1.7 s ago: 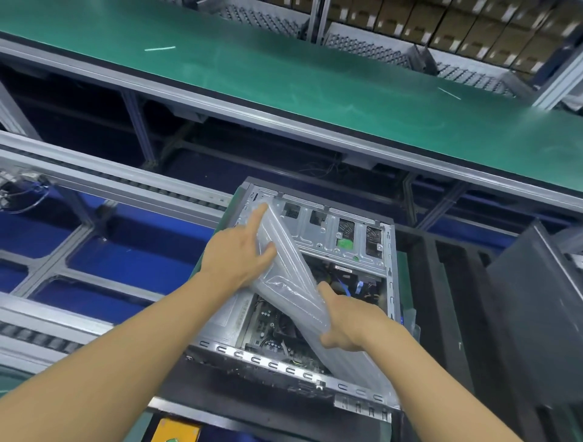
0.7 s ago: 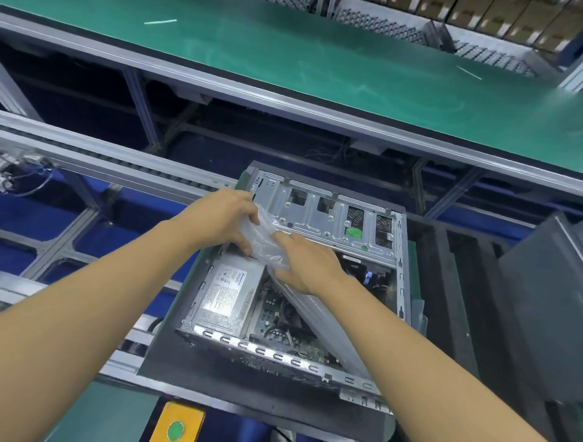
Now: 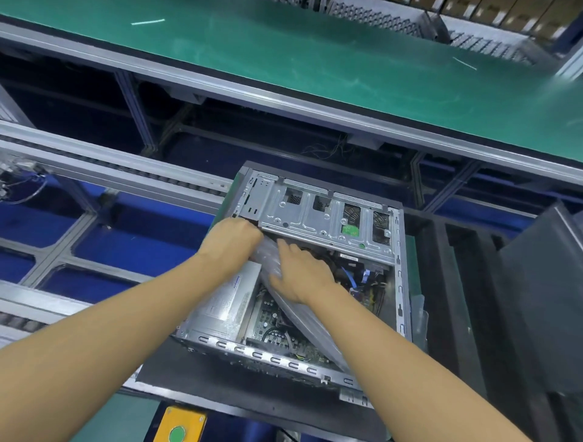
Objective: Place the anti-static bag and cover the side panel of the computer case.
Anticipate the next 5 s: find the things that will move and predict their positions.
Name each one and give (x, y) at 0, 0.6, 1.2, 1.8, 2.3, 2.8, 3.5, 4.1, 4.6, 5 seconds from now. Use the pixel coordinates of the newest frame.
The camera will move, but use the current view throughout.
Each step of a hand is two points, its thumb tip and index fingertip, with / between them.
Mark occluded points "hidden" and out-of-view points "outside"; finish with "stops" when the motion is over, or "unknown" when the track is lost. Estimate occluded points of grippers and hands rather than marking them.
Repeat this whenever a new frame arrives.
translucent anti-static bag: (287, 301) (297, 297) (283, 272) (310, 303) (312, 297) (312, 297) (312, 297) (312, 297) (312, 297) hidden
gray vented side panel: (548, 296) (548, 296) (548, 296) (548, 296) (548, 296) (566, 302) (568, 185) (337, 230) (326, 256) (306, 258)
left hand: (237, 240)/(250, 240) (304, 290)/(318, 259) (328, 330)/(354, 296) (332, 287)/(337, 268) (441, 313)/(451, 308) (544, 316)/(551, 319) outside/(543, 226) (303, 276)/(330, 250) (255, 239)/(266, 249) (236, 227)/(232, 233)
right hand: (267, 270)/(279, 236) (294, 307)/(310, 272) (339, 340)/(355, 302) (317, 325)/(340, 294) (442, 319)/(441, 312) outside outside (436, 295)/(437, 267) (449, 301)/(432, 309) (420, 292)/(411, 295)

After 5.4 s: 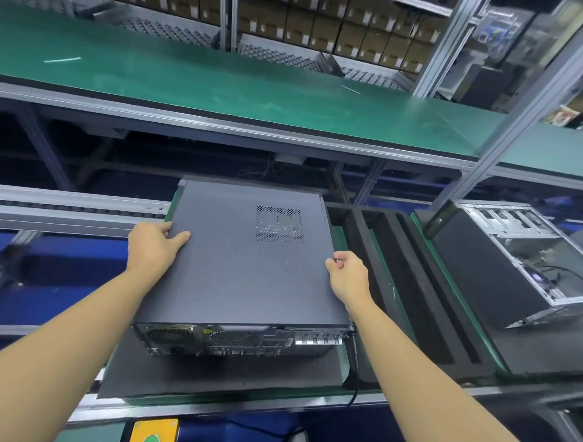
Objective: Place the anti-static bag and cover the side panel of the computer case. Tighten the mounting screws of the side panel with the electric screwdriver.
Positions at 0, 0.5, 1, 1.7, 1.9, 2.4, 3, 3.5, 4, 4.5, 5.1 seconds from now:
left hand: (187, 233)/(175, 231) (203, 252)/(186, 227) (217, 259)/(191, 229) (217, 245)/(184, 219) (216, 244)/(175, 218) (237, 221)/(215, 198) (281, 192)/(274, 176) (278, 189)/(271, 182) (279, 202)/(267, 184) (283, 213)/(267, 193) (313, 240)/(305, 226)
right hand: (330, 260)/(334, 255) (307, 273)/(318, 248) (304, 271)/(317, 246) (212, 337)/(212, 280) (214, 336)/(212, 280) (222, 338)/(217, 279) (271, 271)/(273, 236) (269, 265)/(272, 232) (262, 332)/(258, 267) (261, 333)/(258, 267) (347, 292)/(343, 296)

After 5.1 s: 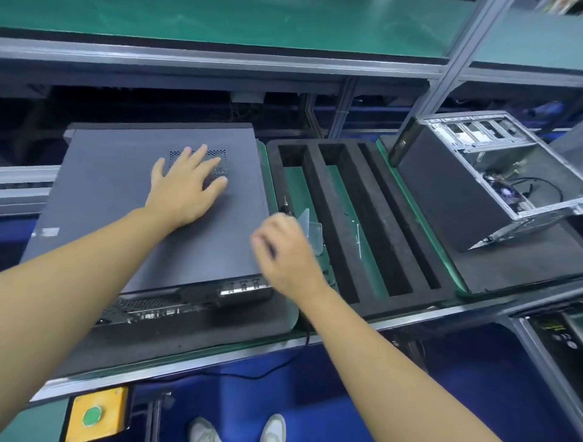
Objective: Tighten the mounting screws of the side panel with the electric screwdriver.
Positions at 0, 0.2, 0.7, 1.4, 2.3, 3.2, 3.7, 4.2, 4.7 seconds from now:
black corded electric screwdriver: (292, 235) (292, 235) (292, 235) (292, 235) (292, 241) (282, 243) (232, 283) (226, 286) (261, 312)
small screw: hidden hidden hidden (321, 252) (276, 216) (177, 179) (147, 209) (149, 219) (217, 231)
left hand: (231, 182)/(227, 167) (278, 198)/(279, 189) (279, 203)/(277, 204) (281, 207)/(283, 203) (268, 220)/(279, 218) (176, 188)/(178, 181) (145, 214)/(154, 206) (147, 221)/(154, 214) (215, 232)/(226, 230)
right hand: (271, 237)/(270, 242) (332, 270)/(329, 272) (328, 277)/(325, 275) (322, 253)/(323, 248) (297, 249)/(306, 247) (278, 270)/(271, 254) (221, 320)/(213, 301) (213, 325)/(206, 300) (232, 353)/(245, 310)

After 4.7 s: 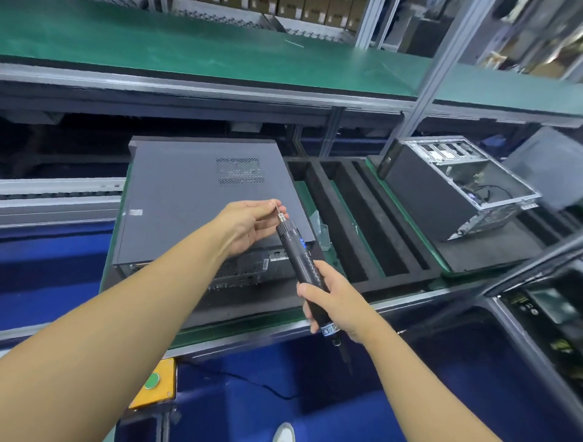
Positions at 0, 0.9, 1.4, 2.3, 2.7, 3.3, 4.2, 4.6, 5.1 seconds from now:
black corded electric screwdriver: (305, 271) (330, 321) (328, 317) (331, 313) (330, 312) (329, 312) (330, 311) (352, 325) (402, 269)
small screw: (276, 206) (309, 255) (309, 249) (309, 250) (309, 249) (308, 248) (305, 248) (309, 255) hidden
left hand: (275, 206)/(282, 205) (299, 251)/(300, 227) (301, 246)/(299, 227) (296, 245)/(297, 228) (286, 247)/(297, 225) (294, 247)/(298, 227) (308, 246)/(303, 251) (303, 252)/(307, 253) (349, 258)/(354, 261)
right hand: (296, 288)/(298, 264) (322, 337)/(321, 328) (320, 330)/(318, 318) (320, 326)/(319, 325) (320, 321)/(320, 324) (320, 325)/(318, 318) (323, 327)/(320, 314) (350, 343)/(339, 325) (390, 280)/(390, 275)

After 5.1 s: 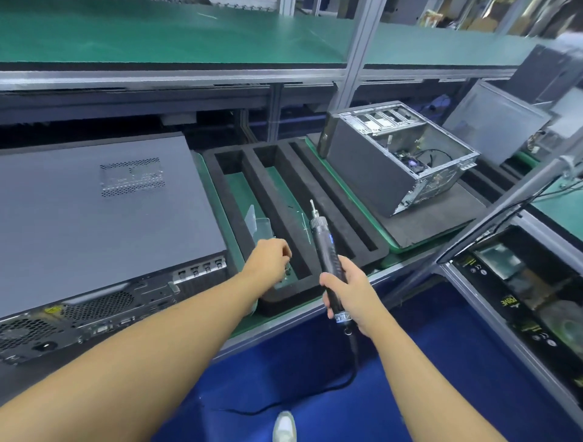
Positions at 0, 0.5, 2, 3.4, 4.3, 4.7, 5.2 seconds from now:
black corded electric screwdriver: (329, 262) (322, 241) (300, 281) (255, 321) (244, 334) stops
small screw: hidden hidden (255, 214) (217, 256) (208, 262) stops
left hand: (279, 256)/(285, 258) (269, 266)/(275, 265) (250, 221)/(256, 215) (204, 252)/(203, 256) (213, 259)/(211, 229) (210, 259)/(211, 228) (206, 261)/(211, 228)
right hand: (319, 275)/(319, 269) (316, 254)/(313, 246) (295, 307)/(291, 296) (247, 348)/(251, 324) (236, 357)/(236, 341) (230, 360)/(239, 356) (226, 354)/(236, 350)

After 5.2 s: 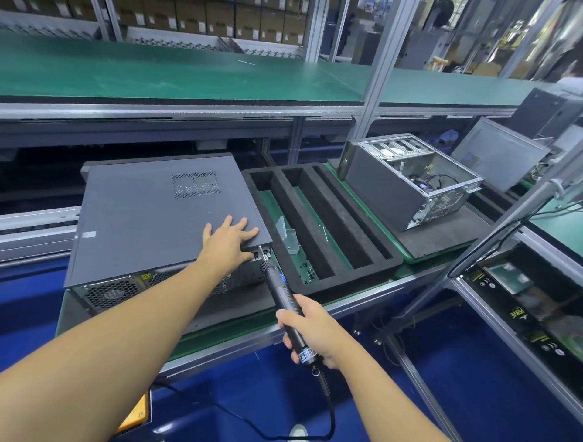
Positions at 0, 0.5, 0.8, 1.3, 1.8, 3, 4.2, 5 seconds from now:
black corded electric screwdriver: (286, 303) (324, 282) (350, 252) (348, 245) (348, 244) (345, 259) (344, 245) (343, 248)
left hand: (253, 252)/(257, 226) (265, 250)/(280, 240) (302, 247)/(313, 248) (300, 271)/(306, 271) (313, 259)/(313, 256) (295, 232)/(296, 234) (281, 230)/(292, 226) (296, 281)/(291, 279)
right hand: (276, 317)/(281, 318) (316, 299)/(316, 294) (345, 263)/(342, 259) (345, 254)/(344, 253) (345, 253)/(342, 250) (346, 268)/(337, 262) (344, 253)/(336, 249) (343, 254)/(335, 252)

